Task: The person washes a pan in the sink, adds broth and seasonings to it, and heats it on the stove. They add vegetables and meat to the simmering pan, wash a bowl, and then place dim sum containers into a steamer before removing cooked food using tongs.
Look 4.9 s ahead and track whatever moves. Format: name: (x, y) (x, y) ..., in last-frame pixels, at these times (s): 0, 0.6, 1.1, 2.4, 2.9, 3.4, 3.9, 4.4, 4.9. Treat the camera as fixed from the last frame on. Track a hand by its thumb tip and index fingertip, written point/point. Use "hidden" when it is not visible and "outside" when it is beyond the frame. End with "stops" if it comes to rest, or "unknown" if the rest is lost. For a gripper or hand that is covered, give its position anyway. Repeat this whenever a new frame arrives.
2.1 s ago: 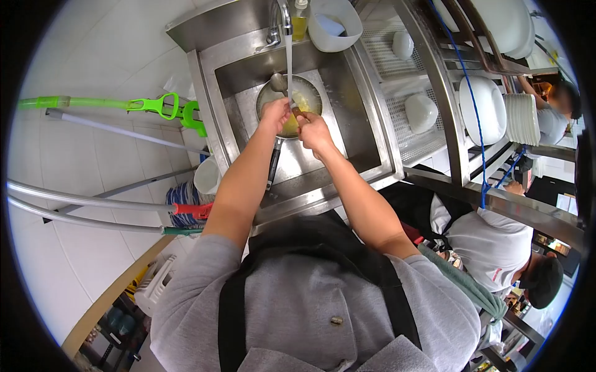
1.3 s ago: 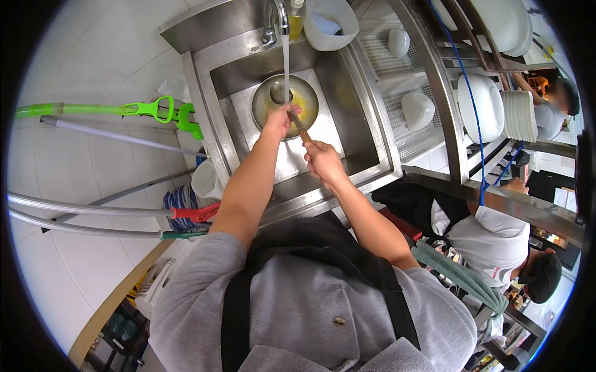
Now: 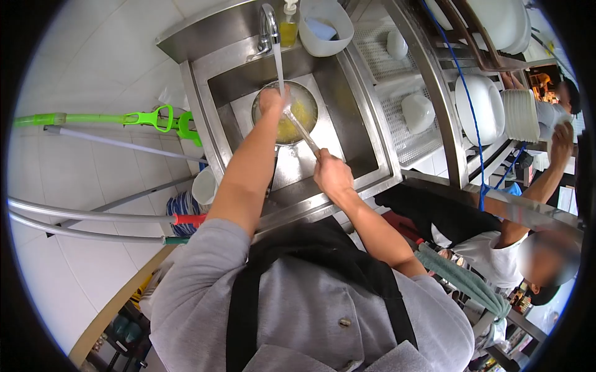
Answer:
metal ladle with wooden handle: (302, 131) (305, 139) (309, 138) (307, 128) (287, 114) (288, 128) (303, 144) (300, 146) (341, 221)
left hand: (285, 89)/(268, 95) (284, 96)/(273, 93) (288, 95)/(289, 98) (289, 82)/(271, 88) (273, 92)/(288, 97) (280, 99)/(286, 105) (298, 108)/(299, 106) (287, 90)/(287, 94) (285, 114)/(284, 117)
right hand: (321, 164)/(322, 157) (326, 166)/(326, 160) (327, 170)/(329, 161) (327, 158)/(328, 148) (298, 132)/(302, 134) (299, 136)/(285, 146) (321, 158)/(304, 164) (321, 168)/(302, 179) (324, 248)/(316, 243)

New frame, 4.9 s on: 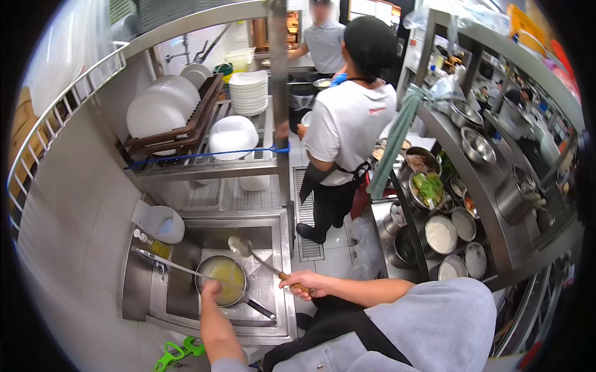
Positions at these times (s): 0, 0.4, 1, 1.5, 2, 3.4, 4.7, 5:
metal frying pan with black handle: (222, 281) (222, 281) (222, 281) (222, 281) (222, 281) (222, 281) (194, 251) (194, 255)
metal ladle with wooden handle: (265, 265) (348, 288) (429, 334) (479, 344) (475, 345) hidden hidden hidden
left hand: (216, 279)/(219, 281) (253, 274)/(248, 277) (312, 269)/(305, 262) (364, 286)/(355, 279) (334, 288)/(324, 287) (194, 269)/(197, 266) (179, 263)/(185, 259) (193, 278)/(200, 274)
right hand: (284, 283)/(282, 288) (355, 302)/(357, 304) (426, 344)/(423, 343) (476, 346)/(473, 350) (473, 349)/(473, 351) (321, 284)/(319, 284) (151, 227)/(152, 227) (158, 242)/(161, 236)

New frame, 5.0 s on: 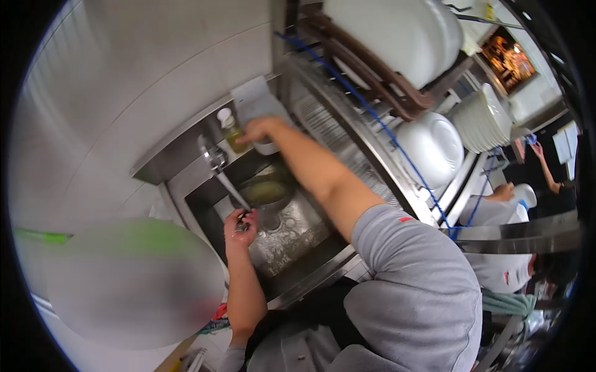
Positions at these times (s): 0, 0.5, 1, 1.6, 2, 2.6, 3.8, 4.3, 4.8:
metal frying pan with black handle: (264, 191) (267, 185) (275, 196) (276, 201) (284, 199) (281, 194) (281, 207) (287, 204) (279, 207)
blue and green sponge: (263, 125) (252, 127) (235, 206) (243, 208) (248, 204) (264, 208) (282, 228) (299, 230) (310, 237)
left hand: (240, 209)/(250, 210) (250, 191)/(258, 191) (233, 195)/(246, 185) (230, 204)/(249, 200) (236, 196)/(255, 192) (249, 182)/(250, 185) (229, 179)/(231, 178) (240, 179)/(253, 190) (273, 210)/(277, 216)
right hand: (240, 144)/(250, 136) (257, 129)/(253, 119) (240, 205)/(242, 199) (253, 210)/(252, 212) (256, 199)/(248, 197) (267, 197)/(259, 204) (285, 212)/(278, 223) (301, 216)/(294, 227) (312, 222)/(304, 228)

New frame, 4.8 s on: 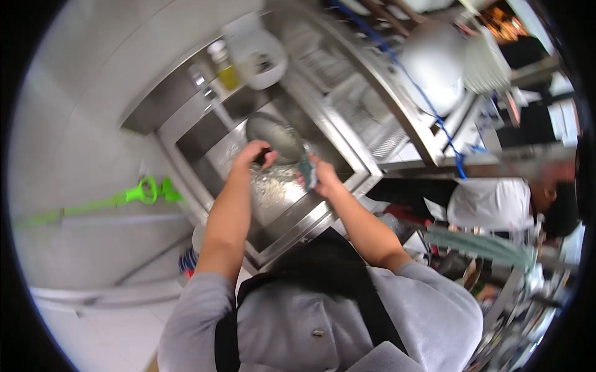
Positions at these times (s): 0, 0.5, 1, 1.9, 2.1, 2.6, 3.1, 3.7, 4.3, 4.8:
metal frying pan with black handle: (275, 139) (248, 148) (265, 153) (241, 154) (240, 148) (238, 153) (245, 158) (254, 152) (255, 153) (268, 160)
blue and green sponge: (308, 172) (292, 153) (239, 136) (249, 151) (222, 156) (249, 153) (255, 146) (240, 176) (237, 143) (240, 155)
left hand: (268, 145)/(273, 151) (260, 196)/(253, 205) (283, 208)/(277, 215) (268, 217)/(264, 219) (266, 212)/(261, 214) (263, 215)/(258, 217) (264, 216)/(260, 219) (276, 210)/(271, 214) stops
right hand: (310, 154)/(302, 162) (292, 148)/(289, 150) (235, 135)/(238, 131) (243, 155)/(244, 151) (225, 150)/(225, 142) (249, 156)/(247, 148) (250, 155)/(252, 149) (245, 175)/(239, 172) (241, 151)/(240, 146) (240, 160)/(239, 156)

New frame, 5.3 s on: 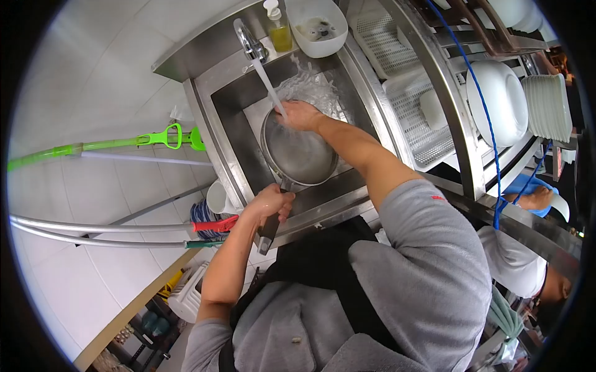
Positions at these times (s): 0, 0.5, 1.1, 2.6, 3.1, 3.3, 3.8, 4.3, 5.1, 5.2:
metal frying pan with black handle: (299, 143) (293, 136) (302, 134) (291, 126) (282, 137) (285, 138) (280, 123) (292, 137) (266, 148) (264, 157)
blue and green sponge: (280, 116) (305, 112) (295, 105) (270, 147) (279, 158) (298, 127) (317, 86) (321, 30) stops
left hand: (294, 196)/(287, 199) (292, 187)/(284, 191) (300, 193)/(293, 195) (298, 190)/(292, 193) (293, 192)/(289, 196) (289, 197)/(287, 198) (280, 168)/(276, 169) (292, 169)/(280, 175) (289, 221)/(277, 218) (279, 237)/(268, 234)
right hand: (291, 119)/(285, 115) (305, 118)/(307, 113) (297, 109)/(299, 105) (278, 150)/(274, 144) (275, 156)/(271, 153) (299, 133)/(297, 128) (311, 85)/(312, 79) (252, 115)/(255, 119) (254, 65)/(247, 61) (259, 68)/(249, 63)

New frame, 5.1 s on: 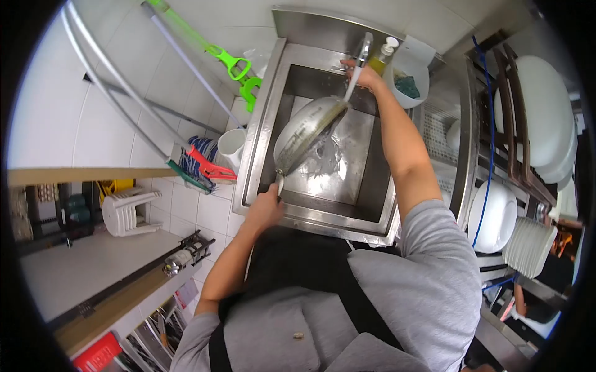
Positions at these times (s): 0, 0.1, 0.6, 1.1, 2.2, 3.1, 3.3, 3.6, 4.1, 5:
metal frying pan with black handle: (310, 134) (305, 139) (187, 187) (184, 274) (197, 354) outside outside outside outside (137, 367)
metal ladle with wooden handle: hidden hidden hidden hidden hidden hidden hidden hidden (157, 331) (151, 366)
left hand: (283, 201)/(274, 192) (266, 208)/(259, 199) (168, 243)/(164, 236) (195, 291)/(197, 289) (187, 347)/(186, 345) outside outside outside outside outside
right hand: (346, 72)/(342, 65) (346, 76)/(341, 67) (365, 93)/(364, 91) (151, 193)/(153, 187) (178, 356)/(180, 351) outside outside outside (162, 335)/(165, 338) outside

